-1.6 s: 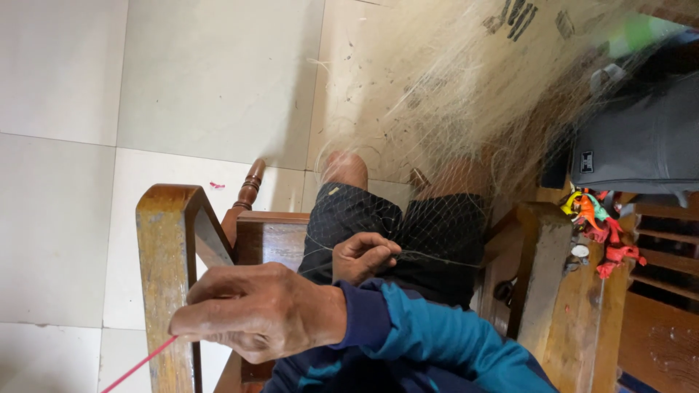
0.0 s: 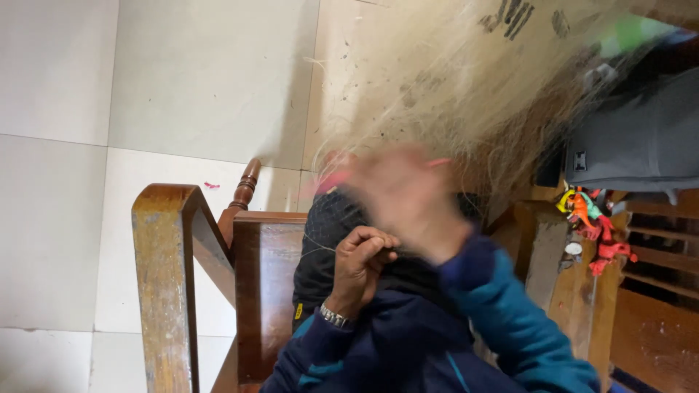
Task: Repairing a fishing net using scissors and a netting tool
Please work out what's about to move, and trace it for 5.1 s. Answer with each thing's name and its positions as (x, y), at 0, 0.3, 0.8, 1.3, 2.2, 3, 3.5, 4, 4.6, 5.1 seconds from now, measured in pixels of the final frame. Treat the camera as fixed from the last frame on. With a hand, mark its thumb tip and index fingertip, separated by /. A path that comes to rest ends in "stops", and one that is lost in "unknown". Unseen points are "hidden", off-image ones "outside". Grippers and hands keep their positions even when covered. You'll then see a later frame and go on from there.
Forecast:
pink netting needle: (377, 171) (422, 236) (405, 242) (385, 229) (364, 254) (329, 345) outside (416, 246) (383, 254) outside
translucent nylon fishing net: (459, 96) (451, 101) (450, 101) (451, 102) (456, 100) (455, 115) (454, 116) (459, 111) stops
left hand: (382, 242)/(384, 242) (385, 244)/(388, 246) (393, 244)/(392, 244) (396, 235)/(394, 238) (397, 240)/(393, 250) (385, 254)/(385, 257) (382, 257)/(389, 265) (372, 245)/(377, 254) (375, 241)/(378, 247) (383, 245)/(391, 252)
right hand: (393, 183)/(397, 188) (435, 236)/(427, 230) (422, 246)/(415, 237) (408, 231)/(395, 220) (370, 247)/(367, 244) outside outside (439, 244)/(426, 239) (399, 253)/(391, 244) (325, 390)/(310, 383)

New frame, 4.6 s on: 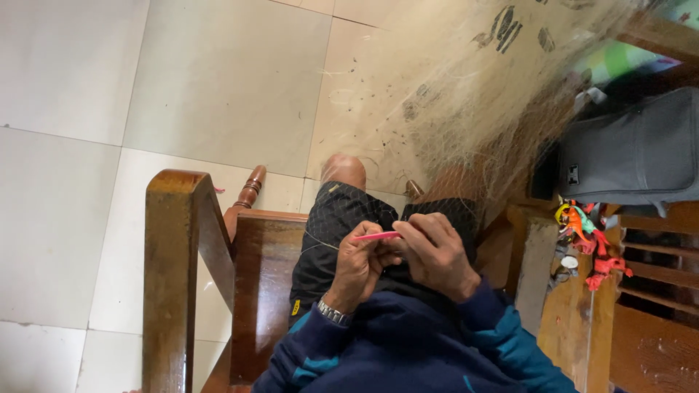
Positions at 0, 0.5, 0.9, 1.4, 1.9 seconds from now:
pink netting needle: (382, 236) (300, 366) (325, 335) (585, 187) (515, 218)
translucent nylon fishing net: (459, 109) (457, 109) (457, 107) (441, 100) (430, 100)
left hand: (375, 231)/(378, 238) (382, 234)/(390, 241) (391, 246)/(390, 233) (409, 243)/(412, 238) (421, 246)/(421, 249)
right hand: (397, 235)/(390, 227) (324, 348)/(309, 347) (364, 307)/(330, 308) (584, 194)/(578, 179) (516, 221)/(509, 219)

